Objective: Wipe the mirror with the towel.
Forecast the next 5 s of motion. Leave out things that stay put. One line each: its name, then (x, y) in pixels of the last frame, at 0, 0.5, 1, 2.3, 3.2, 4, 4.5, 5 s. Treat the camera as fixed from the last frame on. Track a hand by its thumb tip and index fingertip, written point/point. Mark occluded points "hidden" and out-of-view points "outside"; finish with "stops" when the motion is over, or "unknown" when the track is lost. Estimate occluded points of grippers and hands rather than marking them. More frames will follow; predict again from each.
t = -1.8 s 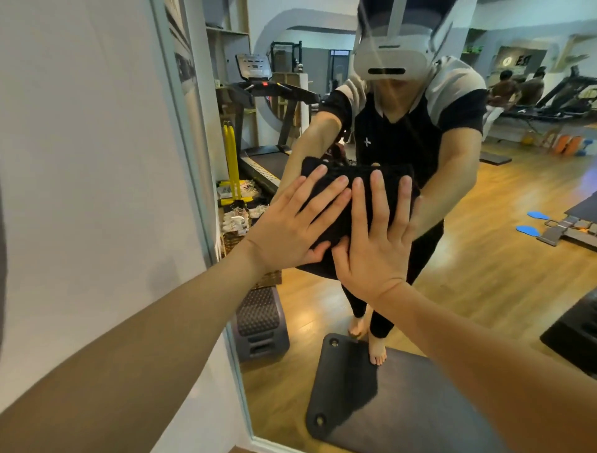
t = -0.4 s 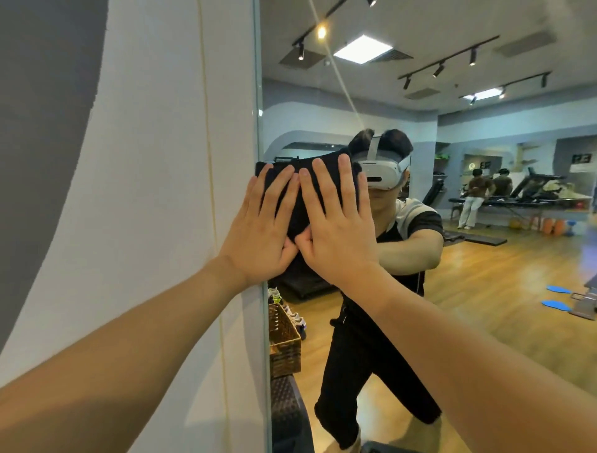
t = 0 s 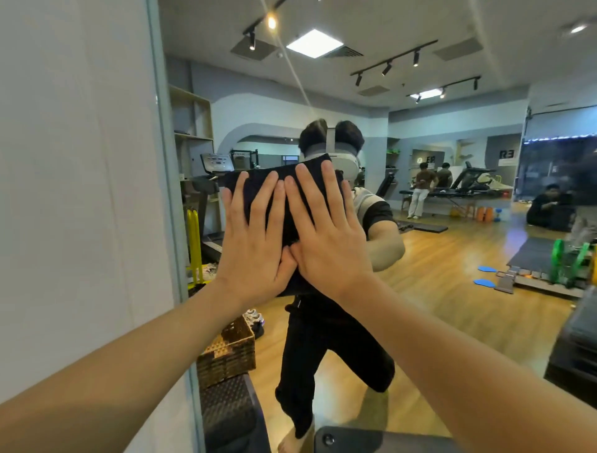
black towel: (282, 226) (438, 243) (516, 251) outside outside (516, 337) (383, 328) (275, 324)
left hand: (293, 237)/(277, 182) (450, 255)/(444, 198) (533, 265)/(526, 207) outside outside (493, 345)/(519, 296) (355, 333)/(370, 288) (257, 329)/(262, 284)
right hand: (293, 227)/(298, 178) (454, 238)/(465, 193) (533, 246)/(545, 201) outside outside (526, 332)/(540, 289) (381, 326)/(392, 282) (270, 330)/(282, 282)

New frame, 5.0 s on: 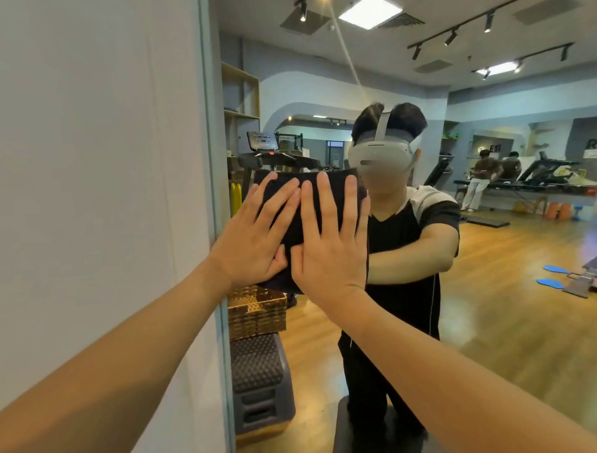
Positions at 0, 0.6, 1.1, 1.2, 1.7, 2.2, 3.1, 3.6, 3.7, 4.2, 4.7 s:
black towel: (304, 232) (260, 244) (315, 330) (352, 340) (402, 258) (474, 381) outside outside outside (508, 397) (335, 371)
left hand: (286, 238)/(293, 189) (245, 251)/(243, 205) (314, 345)/(312, 298) (347, 353)/(345, 303) (386, 262)/(392, 206) (476, 399)/(465, 346) outside outside outside (473, 397)/(504, 367) (308, 371)/(317, 337)
right hand: (299, 236)/(315, 184) (247, 253)/(258, 203) (329, 339)/(329, 299) (363, 345)/(362, 306) (410, 250)/(419, 209) (489, 385)/(493, 349) outside outside outside (497, 405)/(532, 366) (322, 375)/(335, 337)

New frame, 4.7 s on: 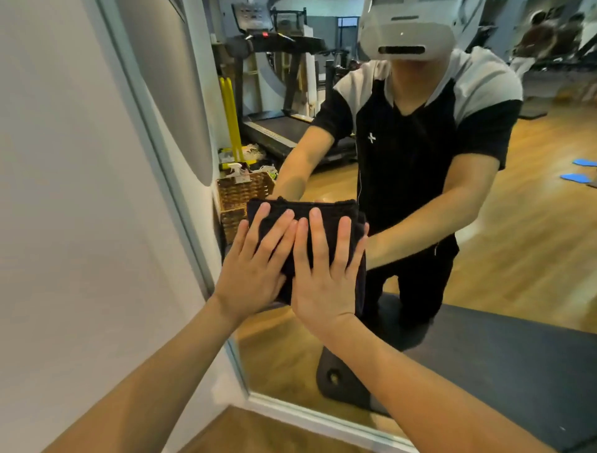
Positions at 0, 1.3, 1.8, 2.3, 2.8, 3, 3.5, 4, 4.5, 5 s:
black towel: (306, 254) (371, 332) outside outside outside (565, 367) (339, 315) (240, 295) (286, 343) (430, 385)
left hand: (281, 256)/(284, 218) (383, 354)/(366, 308) outside outside outside (536, 366)/(581, 349) (327, 324)/(336, 298) (227, 300)/(222, 274) (290, 354)/(274, 323) (429, 389)/(433, 364)
right hand: (293, 259)/(304, 217) (392, 350)/(383, 318) outside outside outside (526, 383)/(595, 355) (329, 334)/(351, 305) (232, 308)/(238, 279) (290, 353)/(283, 332) (462, 405)/(457, 377)

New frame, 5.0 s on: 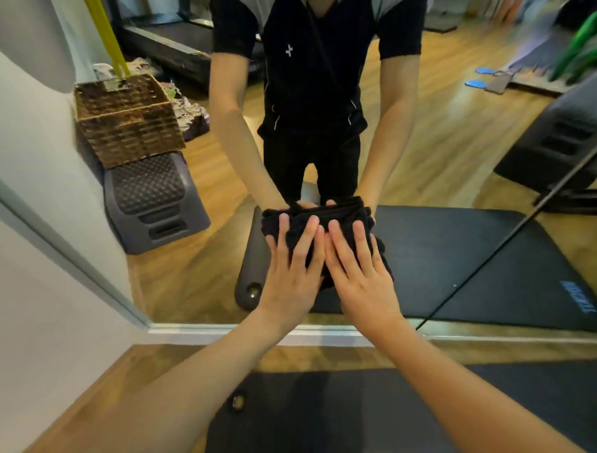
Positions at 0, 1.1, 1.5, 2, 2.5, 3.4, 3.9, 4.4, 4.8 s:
black towel: (322, 248) (423, 275) (314, 280) (180, 284) (141, 294) (223, 328) (237, 307) (248, 320) (251, 348)
left hand: (325, 257)/(320, 219) (414, 284)/(443, 268) (296, 287)/(313, 273) (146, 287)/(157, 271) (114, 298)/(118, 282) (206, 347)/(212, 323) (234, 300)/(224, 274) (243, 328)/(244, 306) (259, 363)/(250, 330)
right hand: (357, 261)/(346, 226) (428, 289)/(444, 264) (315, 294)/(324, 267) (176, 303)/(178, 275) (148, 308)/(134, 290) (238, 340)/(222, 324) (261, 310)/(245, 291) (269, 344)/(250, 321) (271, 367)/(251, 337)

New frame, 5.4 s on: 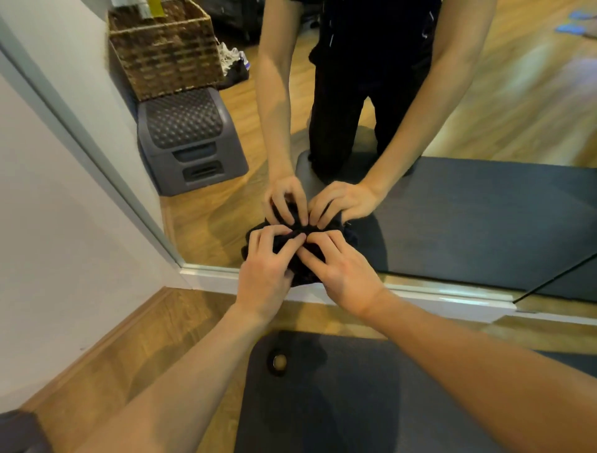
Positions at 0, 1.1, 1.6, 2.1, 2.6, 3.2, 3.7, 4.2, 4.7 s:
black towel: (298, 252) (329, 264) (367, 262) (568, 74) (458, 250) (463, 279) outside (500, 284) (583, 218)
left hand: (280, 264)/(296, 232) (323, 276)/(337, 257) (367, 264)/(369, 238) (578, 81)/outside (465, 275)/(491, 253) (464, 284)/(487, 265) outside (507, 302)/(544, 289) outside
right hand: (321, 260)/(305, 241) (349, 286)/(339, 266) (386, 267)/(374, 250) outside (484, 266)/(482, 266) (504, 292)/(495, 275) outside (501, 320)/(533, 299) outside

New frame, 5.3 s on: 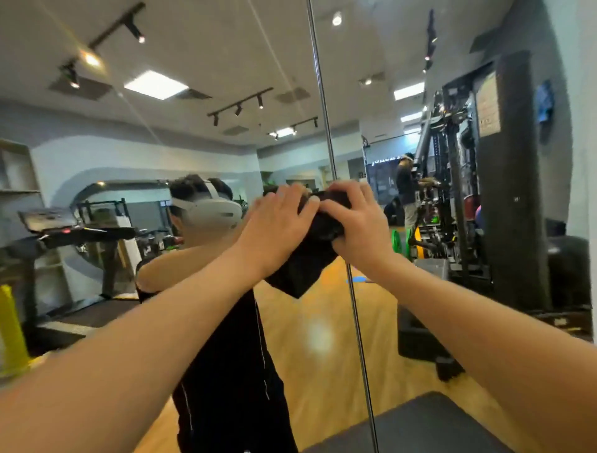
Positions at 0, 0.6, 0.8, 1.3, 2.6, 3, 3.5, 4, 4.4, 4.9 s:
black towel: (306, 235) (275, 91) (274, 91) (286, 49) outside outside outside outside outside outside
left hand: (295, 226)/(306, 196) (275, 100)/(266, 55) (275, 101)/(265, 54) (284, 31)/outside outside outside outside outside outside outside
right hand: (333, 228)/(318, 205) (281, 104)/(282, 58) (283, 95)/(287, 63) (292, 18)/outside outside outside outside outside outside outside

